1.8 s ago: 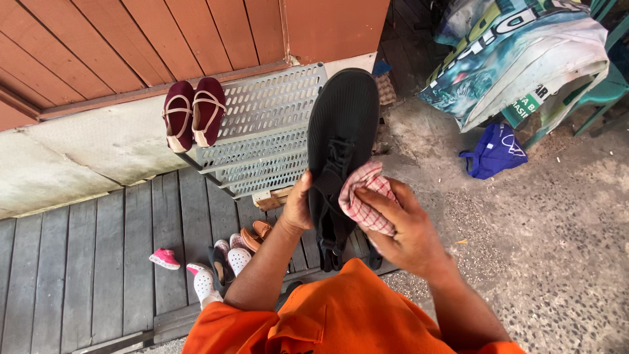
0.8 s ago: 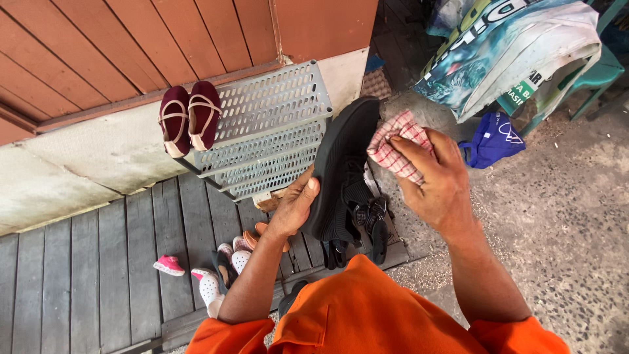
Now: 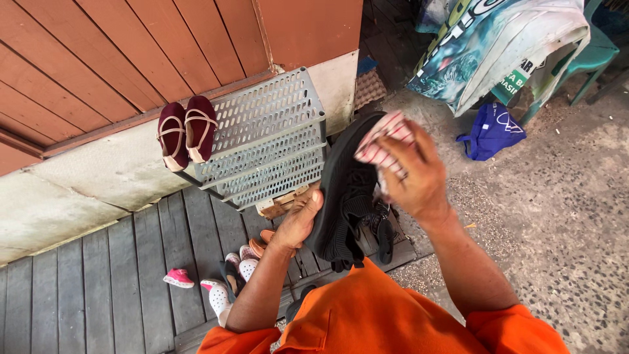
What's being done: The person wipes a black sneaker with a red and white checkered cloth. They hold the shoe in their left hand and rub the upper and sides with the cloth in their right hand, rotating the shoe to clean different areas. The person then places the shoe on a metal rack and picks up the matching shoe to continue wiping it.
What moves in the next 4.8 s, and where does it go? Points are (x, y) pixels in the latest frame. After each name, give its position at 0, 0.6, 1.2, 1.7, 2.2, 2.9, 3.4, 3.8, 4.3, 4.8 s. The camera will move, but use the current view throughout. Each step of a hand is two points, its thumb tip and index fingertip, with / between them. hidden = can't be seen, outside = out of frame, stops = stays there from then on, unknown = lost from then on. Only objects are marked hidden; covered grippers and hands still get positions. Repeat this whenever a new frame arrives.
black lace-up sneaker: (346, 188) (347, 184) (342, 180) (343, 168) (343, 165) (332, 139) (325, 134) (322, 124) (317, 122) (289, 121)
red and white checkered cloth: (385, 144) (393, 139) (386, 159) (389, 146) (375, 144) (347, 184) (343, 187) (338, 164) (338, 166) (328, 181)
left hand: (317, 194)/(336, 182) (318, 192)/(332, 175) (315, 189)/(323, 169) (316, 179)/(322, 157) (322, 176)/(325, 155) (312, 160)/(311, 135) (307, 156)/(303, 132) (309, 154)/(304, 128) (307, 154)/(296, 128) (268, 148)/(284, 128)
right hand: (379, 157)/(385, 136) (384, 152)/(392, 123) (383, 173)/(377, 149) (387, 157)/(392, 123) (371, 152)/(380, 119) (351, 198)/(342, 166) (349, 204)/(341, 174) (336, 193)/(343, 149) (335, 189)/(340, 153) (341, 203)/(330, 173)

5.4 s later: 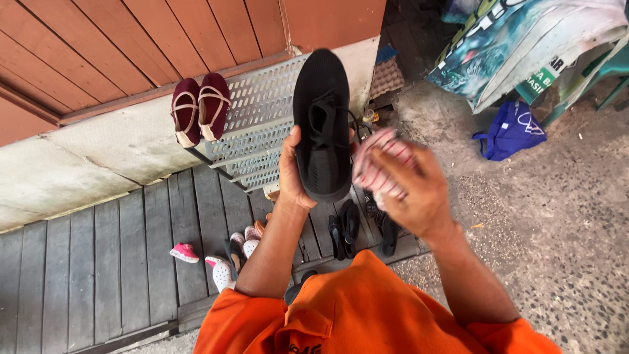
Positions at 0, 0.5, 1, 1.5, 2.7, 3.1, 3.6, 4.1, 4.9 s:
black lace-up sneaker: (322, 123) (340, 122) (344, 127) (343, 136) (349, 185) (340, 159) (340, 150) (334, 138) (380, 137)
red and white checkered cloth: (381, 165) (391, 165) (379, 160) (383, 152) (364, 147) (387, 139) (383, 140) (397, 170) (429, 167)
left hand: (294, 129)/(338, 120) (312, 146)/(333, 125) (325, 163)/(322, 121) (326, 168)/(320, 126) (336, 186)/(336, 152) (323, 182)/(319, 146) (321, 178)/(322, 142) (316, 168)/(316, 133) (362, 170)/(363, 136)
right hand: (375, 178)/(376, 148) (392, 188)/(390, 152) (375, 180)/(381, 142) (378, 176)/(383, 134) (373, 164)/(361, 147) (386, 158)/(385, 126) (374, 158)/(382, 112) (396, 185)/(395, 146) (424, 189)/(435, 152)

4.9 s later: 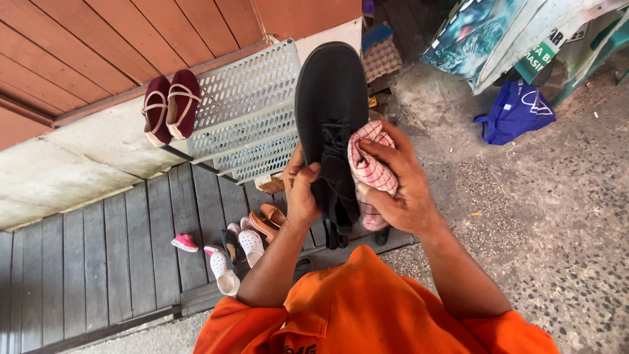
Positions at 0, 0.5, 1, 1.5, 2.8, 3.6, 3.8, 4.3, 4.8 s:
black lace-up sneaker: (332, 135) (334, 106) (321, 84) (330, 84) (349, 92) (368, 107) (365, 103) (389, 108) (443, 123)
red and white checkered cloth: (371, 167) (395, 179) (400, 186) (371, 168) (386, 173) (432, 142) (396, 144) (424, 145) (479, 172)
left hand: (314, 169)/(316, 135) (315, 143)/(315, 107) (302, 122)/(301, 84) (312, 125)/(315, 88) (327, 129)/(333, 91) (342, 134)/(351, 97) (341, 135)/(349, 95) (363, 139)/(375, 107) (409, 149)/(431, 116)
right hand: (371, 189)/(373, 152) (394, 193)/(383, 158) (391, 202)/(381, 176) (371, 190)/(365, 150) (383, 198)/(384, 158) (424, 152)/(444, 110) (384, 178)/(399, 130) (405, 178)/(433, 131) (457, 196)/(497, 156)

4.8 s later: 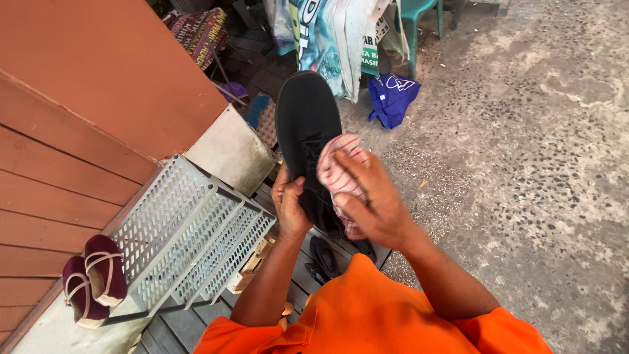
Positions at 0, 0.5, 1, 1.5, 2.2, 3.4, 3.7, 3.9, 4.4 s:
black lace-up sneaker: (311, 149) (320, 154) (284, 152) (284, 149) (310, 182) (307, 186) (302, 190) stops
red and white checkered cloth: (341, 173) (368, 174) (350, 182) (339, 187) (323, 152) (344, 144) (332, 152) (334, 144) (306, 155)
left hand: (300, 183)/(300, 150) (307, 184)/(308, 152) (277, 189)/(270, 153) (276, 185)/(269, 153) (308, 204)/(296, 168) (276, 202)/(294, 182) (270, 206)/(291, 185) (267, 201)/(292, 185) (276, 201)/(291, 179)
right hand: (341, 198)/(341, 156) (365, 191)/(368, 150) (349, 199)/(341, 159) (342, 208)/(325, 173) (321, 178)/(314, 146) (335, 161)/(334, 136) (328, 172)/(321, 145) (328, 169)/(327, 140) (308, 181)/(305, 149)

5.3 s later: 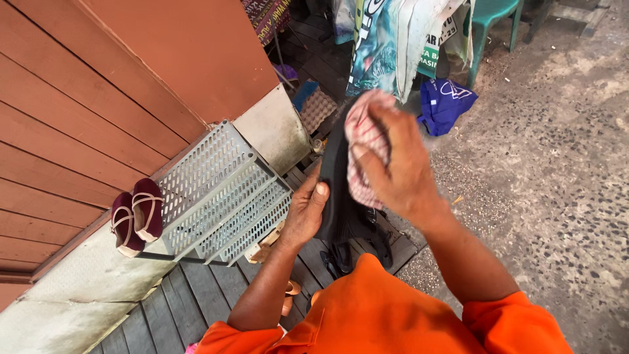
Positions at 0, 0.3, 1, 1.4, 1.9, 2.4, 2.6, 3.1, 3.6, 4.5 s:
black lace-up sneaker: (340, 175) (334, 167) (319, 154) (328, 159) (342, 163) (327, 158) (312, 143) (300, 137) (308, 133) (301, 145)
red and white checkered cloth: (369, 145) (377, 157) (340, 170) (356, 155) (375, 137) (354, 156) (332, 181) (319, 171) (329, 163) (337, 175)
left hand: (323, 186)/(326, 160) (314, 183)/(316, 157) (308, 177)/(305, 150) (318, 183)/(315, 153) (328, 193)/(325, 159) (320, 185)/(315, 153) (299, 170)/(296, 148) (291, 165)/(290, 144) (303, 165)/(298, 142) (290, 159)/(299, 140)
right hand: (358, 145)/(373, 110) (372, 157)/(374, 130) (337, 183)/(341, 148) (346, 157)/(352, 126) (380, 125)/(383, 97) (343, 158)/(349, 127) (334, 202)/(329, 169) (320, 205)/(319, 158) (326, 185)/(331, 141) (336, 190)/(338, 152)

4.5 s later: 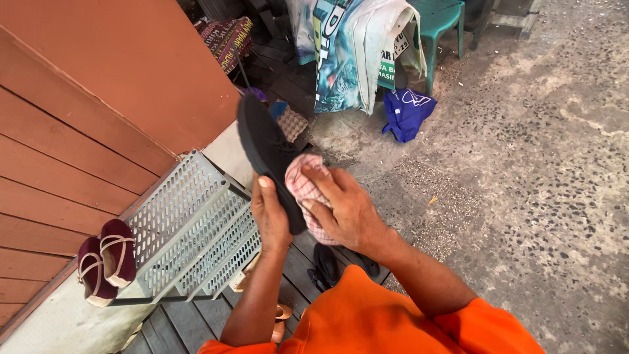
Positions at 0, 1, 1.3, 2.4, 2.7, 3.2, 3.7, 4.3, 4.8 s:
black lace-up sneaker: (272, 164) (265, 147) (268, 149) (285, 160) (294, 170) (306, 178) (304, 176) (285, 165) (259, 160)
red and white checkered cloth: (309, 189) (301, 201) (294, 195) (304, 193) (309, 164) (329, 152) (328, 158) (322, 181) (305, 212)
left hand: (263, 178)/(271, 159) (250, 169)/(248, 149) (254, 175)/(254, 153) (276, 191)/(273, 168) (287, 194)/(284, 171) (290, 199)/(289, 173) (288, 200)/(286, 172) (269, 186)/(266, 166) (246, 181)/(242, 161)
right hand: (309, 204)/(307, 167) (314, 222)/(297, 190) (305, 220)/(295, 185) (311, 210)/(301, 177) (304, 179)/(311, 139) (325, 152)/(330, 120) (320, 162)/(327, 128) (321, 184)/(315, 153) (311, 227)/(301, 198)

